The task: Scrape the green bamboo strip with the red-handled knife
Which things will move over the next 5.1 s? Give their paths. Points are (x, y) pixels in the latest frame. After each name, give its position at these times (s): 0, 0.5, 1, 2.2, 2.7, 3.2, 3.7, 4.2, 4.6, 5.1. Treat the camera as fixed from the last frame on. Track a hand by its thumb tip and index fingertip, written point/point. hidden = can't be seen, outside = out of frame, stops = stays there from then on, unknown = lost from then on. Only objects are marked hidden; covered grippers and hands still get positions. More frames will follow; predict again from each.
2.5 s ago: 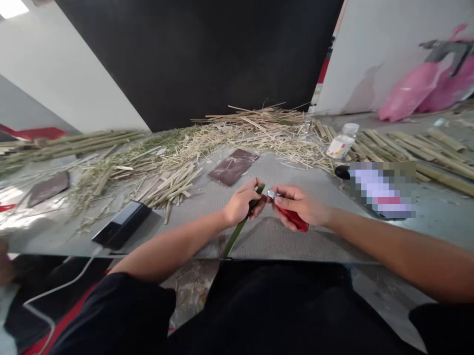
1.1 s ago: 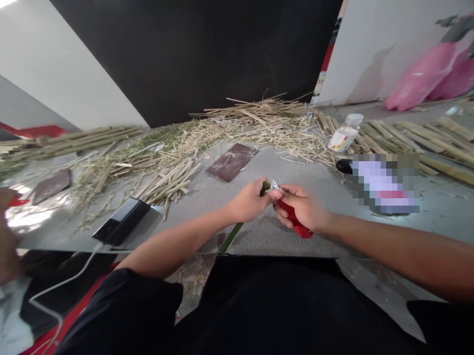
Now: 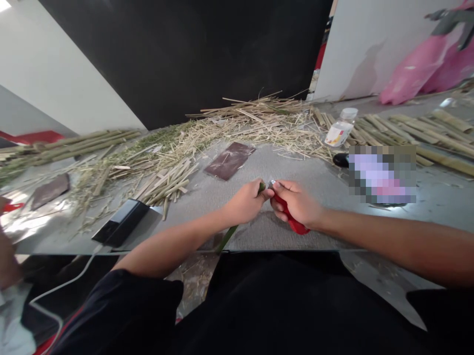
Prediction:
left hand: (273, 189)/(261, 196) (283, 195)/(262, 196) (277, 193)/(263, 199) (269, 187)/(260, 195) (275, 192)/(263, 195) (272, 188)/(261, 192) (274, 195)/(265, 195) (273, 190)/(261, 193) (272, 195)/(265, 195) (268, 191)/(260, 191)
right hand: (268, 183)/(274, 197) (268, 195)/(276, 201) (267, 197)/(274, 203) (264, 189)/(271, 198) (267, 198)/(273, 202) (265, 191)/(272, 198) (268, 199)/(276, 205) (265, 193)/(273, 201) (267, 197)/(275, 206) (267, 182)/(275, 187)

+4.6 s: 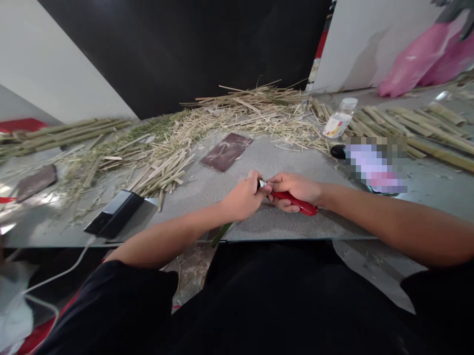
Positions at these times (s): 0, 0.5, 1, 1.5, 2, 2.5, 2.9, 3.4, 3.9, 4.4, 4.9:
green bamboo strip: (227, 227) (231, 219) (233, 214) (231, 218) (233, 218) (229, 224) (229, 221) (228, 221) (227, 226) (232, 215) (234, 219)
red-handled knife: (290, 198) (286, 193) (287, 189) (288, 199) (284, 201) (288, 200) (286, 201) (288, 197) (284, 200) (286, 192) (287, 200)
left hand: (268, 186)/(261, 186) (264, 182)/(257, 182) (272, 184)/(257, 181) (278, 187)/(264, 190) (270, 179)/(257, 185) (269, 185)/(260, 188) (267, 181)/(257, 187) (270, 186)/(259, 186) (265, 185)/(260, 188) (277, 187)/(257, 181) (282, 190)/(262, 187)
right hand: (263, 188)/(271, 197) (264, 173)/(271, 178) (267, 171)/(272, 186) (264, 188)/(270, 195) (260, 183)/(269, 191) (262, 189)/(270, 195) (261, 184)/(269, 192) (263, 188)/(273, 197) (261, 185)/(270, 194) (267, 172)/(272, 186) (264, 188)/(271, 198)

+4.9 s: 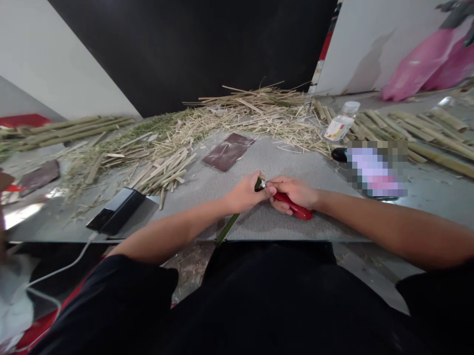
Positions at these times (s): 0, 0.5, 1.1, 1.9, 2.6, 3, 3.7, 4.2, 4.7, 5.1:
left hand: (283, 191)/(264, 187) (274, 179)/(264, 189) (285, 192)/(263, 189) (281, 188)/(261, 186) (273, 184)/(258, 185) (279, 189)/(262, 186) (273, 186)/(259, 185) (272, 189)/(264, 185) (282, 189)/(265, 186) (276, 187)/(264, 190)
right hand: (265, 189)/(272, 198) (266, 177)/(272, 192) (267, 191)/(274, 202) (266, 190)/(273, 198) (264, 187)/(272, 194) (265, 192)/(274, 200) (263, 177)/(272, 187) (262, 179)/(271, 183) (265, 186)/(272, 197) (264, 188)/(271, 196)

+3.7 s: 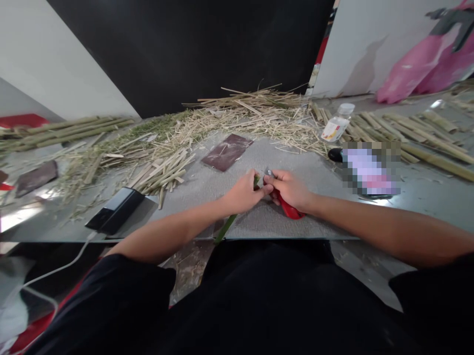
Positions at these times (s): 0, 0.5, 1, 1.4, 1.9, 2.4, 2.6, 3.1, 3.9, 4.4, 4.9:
left hand: (270, 186)/(257, 184) (270, 189)/(262, 184) (279, 188)/(262, 185) (274, 186)/(261, 189) (277, 186)/(260, 188) (269, 180)/(258, 187) (272, 183)/(257, 185) (272, 181)/(259, 188) (268, 180)/(257, 185) (267, 183)/(258, 187) (268, 188)/(261, 187)
right hand: (261, 177)/(270, 187) (260, 178)/(269, 182) (262, 185)/(270, 197) (262, 187)/(269, 195) (264, 189)/(271, 195) (262, 181)/(268, 191) (262, 184)/(269, 192) (261, 185)/(269, 192) (261, 182)/(269, 191) (260, 184)/(268, 192) (262, 191)/(270, 195)

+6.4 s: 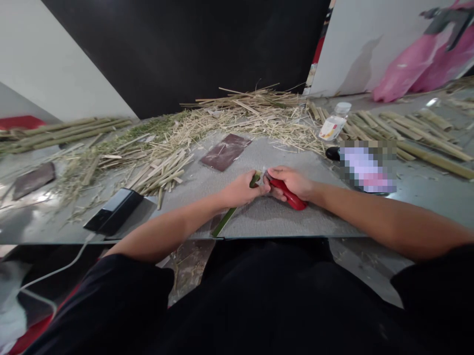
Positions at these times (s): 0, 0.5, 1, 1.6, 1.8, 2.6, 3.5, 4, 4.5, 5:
left hand: (277, 190)/(261, 185) (278, 188)/(263, 188) (272, 178)/(258, 186) (277, 187)/(260, 187) (271, 183)/(260, 188) (268, 184)/(257, 188) (278, 191)/(263, 185) (277, 192)/(261, 185) (272, 185)/(257, 182) (276, 190)/(260, 184)
right hand: (265, 171)/(267, 185) (260, 184)/(269, 195) (262, 173)/(266, 187) (260, 185)/(269, 195) (259, 183)/(267, 192) (258, 185)/(266, 193) (262, 187)/(271, 197) (263, 187)/(272, 196) (261, 180)/(268, 190) (260, 185)/(268, 195)

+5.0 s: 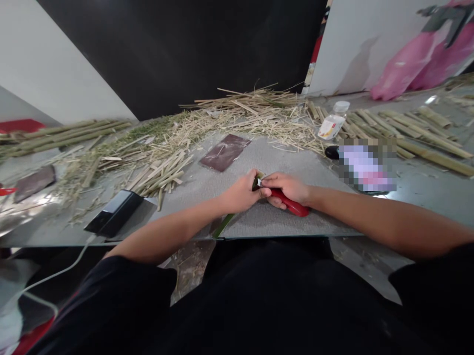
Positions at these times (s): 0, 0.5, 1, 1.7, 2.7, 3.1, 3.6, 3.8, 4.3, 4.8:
left hand: (275, 190)/(259, 183) (273, 190)/(261, 183) (271, 188)/(259, 183) (271, 189)/(260, 184) (271, 190)/(259, 182) (267, 186)/(257, 183) (266, 187)/(257, 184) (268, 188)/(258, 184) (269, 189)/(258, 184) (271, 190)/(259, 183)

